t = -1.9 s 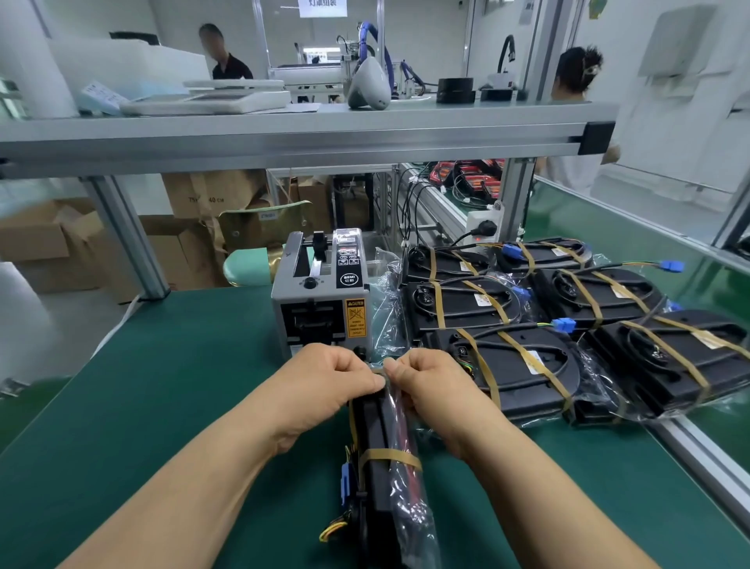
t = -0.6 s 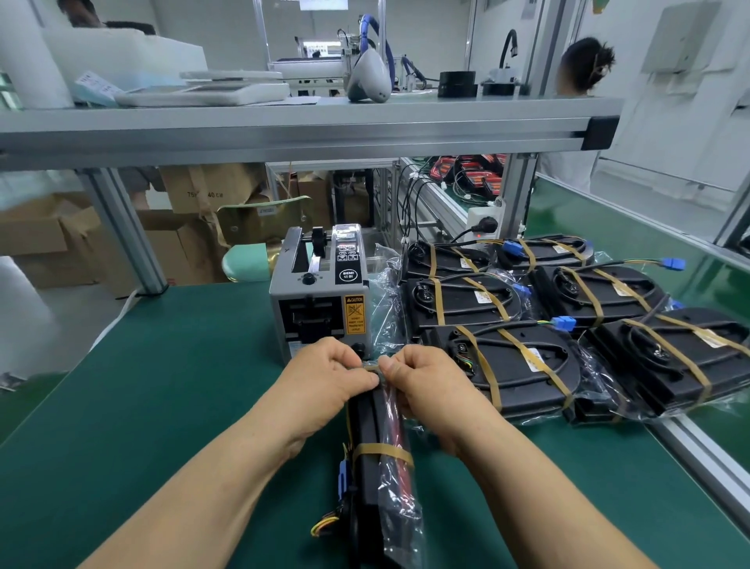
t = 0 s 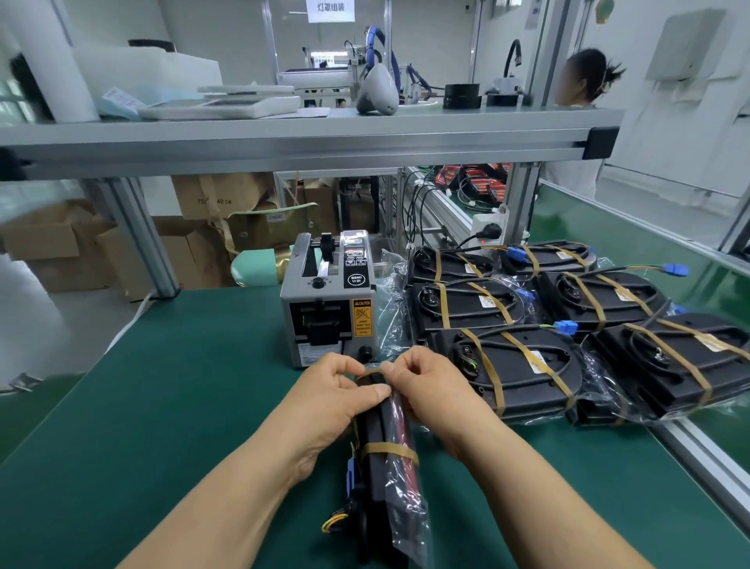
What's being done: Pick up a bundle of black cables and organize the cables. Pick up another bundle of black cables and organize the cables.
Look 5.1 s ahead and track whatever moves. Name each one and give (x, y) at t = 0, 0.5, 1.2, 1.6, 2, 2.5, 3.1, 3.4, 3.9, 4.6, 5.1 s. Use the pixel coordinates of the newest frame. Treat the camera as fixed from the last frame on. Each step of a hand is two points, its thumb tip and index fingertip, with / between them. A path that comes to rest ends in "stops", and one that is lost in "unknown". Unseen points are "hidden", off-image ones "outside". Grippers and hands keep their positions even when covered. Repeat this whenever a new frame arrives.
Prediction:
black unit with banded cable and blue plug: (386, 463) (402, 467) (297, 447) (203, 324) (248, 312) (241, 312) stops
black unit with banded cable and blue plug: (510, 371) (510, 371) (510, 371) (510, 371) (510, 371) (510, 371) (510, 371) (510, 387) (462, 427) (429, 509) (423, 466)
left hand: (387, 385)/(368, 369) (372, 408)/(368, 392) (229, 375)/(262, 394) (139, 301)/(163, 320) (205, 275)/(210, 307) (210, 274)/(206, 271) (475, 327)/(429, 319) (491, 351)/(458, 351) (410, 453)/(406, 428) (405, 421)/(410, 397) (344, 312)/(349, 309)
right hand: (381, 358)/(395, 378) (388, 368)/(406, 372) (345, 369)/(341, 363) (365, 391)/(359, 385) (336, 378)/(333, 376) (344, 381)/(334, 366) (521, 350)/(514, 338) (565, 381)/(571, 361) (500, 414)/(511, 340) (406, 481)/(400, 396) (398, 470)/(401, 395)

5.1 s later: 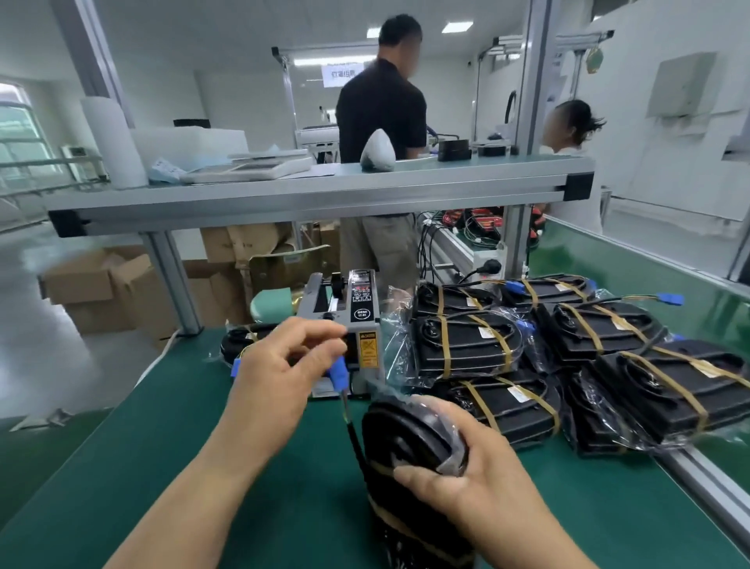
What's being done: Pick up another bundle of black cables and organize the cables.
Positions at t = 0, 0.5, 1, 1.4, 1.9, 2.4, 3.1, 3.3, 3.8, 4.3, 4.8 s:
black unit with banded cable and blue plug: (416, 481) (414, 426) (421, 428) (406, 435) (402, 434) (400, 437) (399, 438) (399, 439) (395, 438) (392, 433) (392, 424)
left hand: (344, 339)/(349, 337) (328, 349)/(335, 356) (332, 338)/(331, 341) (394, 373)/(396, 388) (391, 374)/(396, 385) (389, 378)/(387, 389) (392, 384)/(387, 391) (396, 385)/(387, 389) (392, 391)/(380, 396) (375, 382)/(377, 391) (379, 378)/(363, 382)
right hand: (395, 486)/(396, 415) (397, 419)/(418, 363) (400, 422)/(415, 369) (429, 376)/(403, 379) (427, 364)/(398, 383) (428, 366)/(396, 382) (425, 370)/(394, 378) (424, 370)/(393, 386) (420, 373)/(388, 384) (415, 374)/(386, 385) (365, 450)/(369, 385)

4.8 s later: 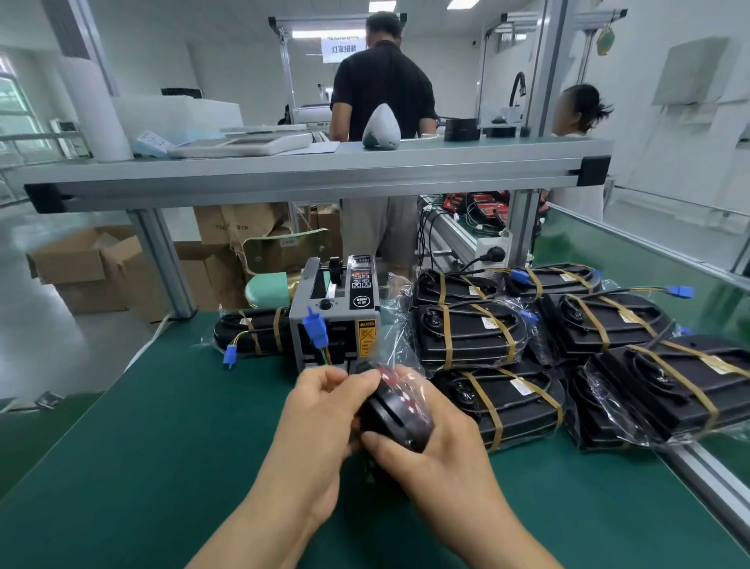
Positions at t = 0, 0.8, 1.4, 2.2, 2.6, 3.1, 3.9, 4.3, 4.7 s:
black unit with banded cable and blue plug: (394, 420) (376, 427) (391, 427) (402, 431) (400, 432) (401, 433) (396, 427) (404, 445) (393, 432)
left hand: (380, 370)/(363, 374) (409, 539)/(384, 532) (324, 340)/(329, 346) (406, 419)/(404, 432) (409, 416)/(409, 431) (409, 412)/(410, 420) (411, 427)/(387, 413) (413, 429)/(389, 432) (326, 337)/(331, 344)
right hand: (364, 447)/(370, 378) (401, 461)/(412, 409) (432, 442)/(424, 409) (433, 442)/(426, 410) (429, 442)/(422, 411) (430, 442)/(424, 410) (418, 440)/(409, 423) (361, 390)/(371, 400) (369, 382)/(367, 377)

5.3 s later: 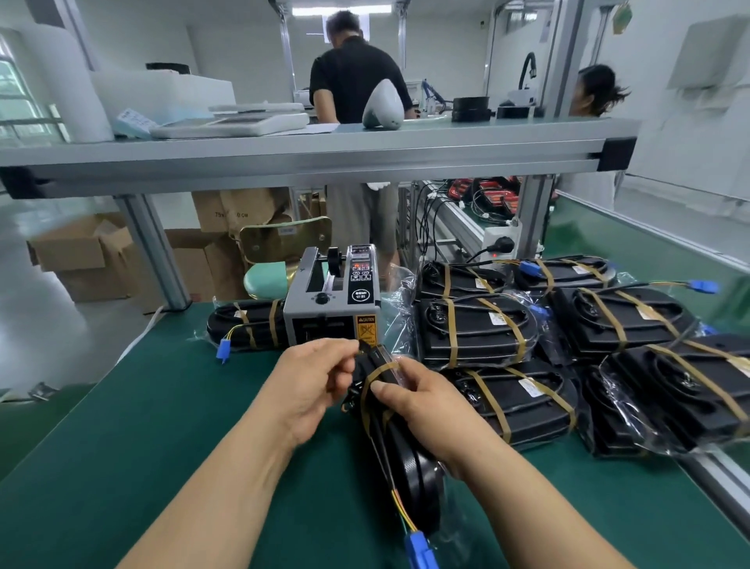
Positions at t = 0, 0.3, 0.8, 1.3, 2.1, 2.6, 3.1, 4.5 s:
black unit with banded cable and blue plug: (398, 440) (397, 439) (397, 440) (396, 438) (401, 445) (419, 437) (413, 420) (414, 437)
left hand: (358, 341)/(354, 352) (374, 349)/(369, 353) (373, 349)/(368, 357) (373, 351)/(368, 360) (385, 356)/(369, 360) (323, 331)/(332, 340) (323, 332)/(321, 336) (410, 378)/(401, 393)
right hand: (372, 384)/(371, 382) (369, 385)/(369, 380) (370, 386)/(370, 381) (372, 385)/(368, 380) (358, 397)/(364, 371) (382, 380)/(395, 326) (386, 438)/(424, 344) (394, 478)/(411, 368)

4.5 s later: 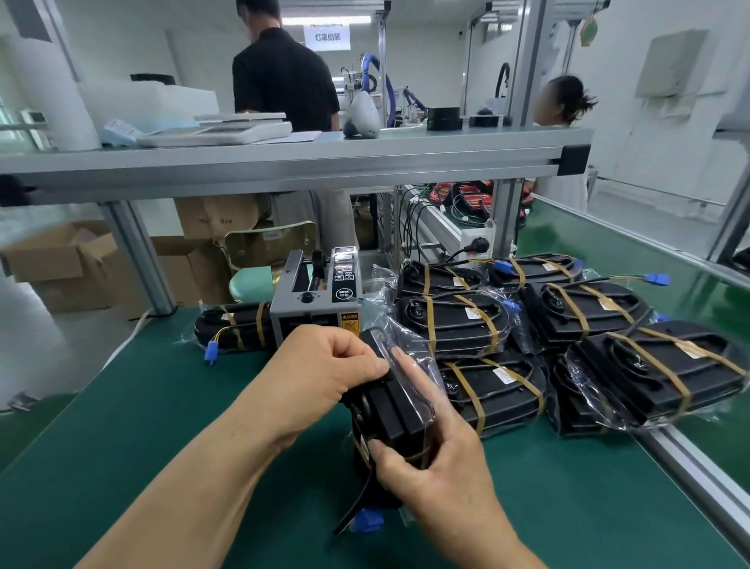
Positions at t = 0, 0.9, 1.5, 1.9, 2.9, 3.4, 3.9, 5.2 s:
black unit with banded cable and blue plug: (393, 417) (389, 418) (397, 440) (399, 424) hidden hidden hidden (390, 444)
left hand: (389, 364)/(380, 377) (389, 383)/(363, 359) (400, 404)/(371, 384) (409, 423)/(368, 379) unknown
right hand: (375, 455)/(389, 355) (367, 465)/(382, 359) (377, 414)/(398, 350) (418, 358)/(377, 381) unknown

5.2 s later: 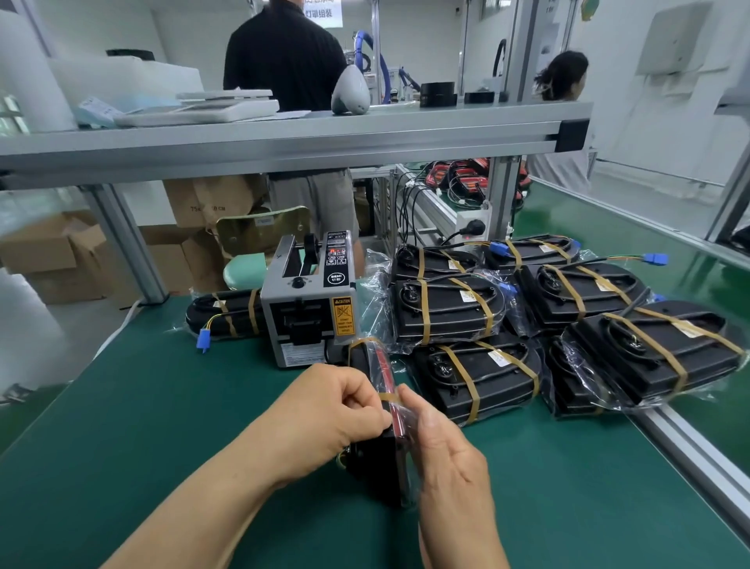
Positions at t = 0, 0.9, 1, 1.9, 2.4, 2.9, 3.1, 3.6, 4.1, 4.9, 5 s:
left hand: (393, 415)/(384, 423) (405, 427)/(373, 401) (404, 425)/(373, 401) (404, 423)/(375, 401) (292, 324)/(298, 329) (297, 318)/(297, 319) (341, 319)/(332, 322) (370, 343)/(366, 345) (369, 345)/(363, 348) (378, 349)/(366, 337) (378, 350)/(367, 337)
right hand: (417, 409)/(390, 394) (346, 361)/(371, 335) (344, 355)/(370, 339) (377, 330)/(388, 342) (382, 334)/(393, 349) (375, 333)/(387, 350) (376, 335)/(388, 351) (376, 333)/(384, 349) (372, 333)/(383, 349) (381, 332)/(389, 348) (379, 334)/(390, 347)

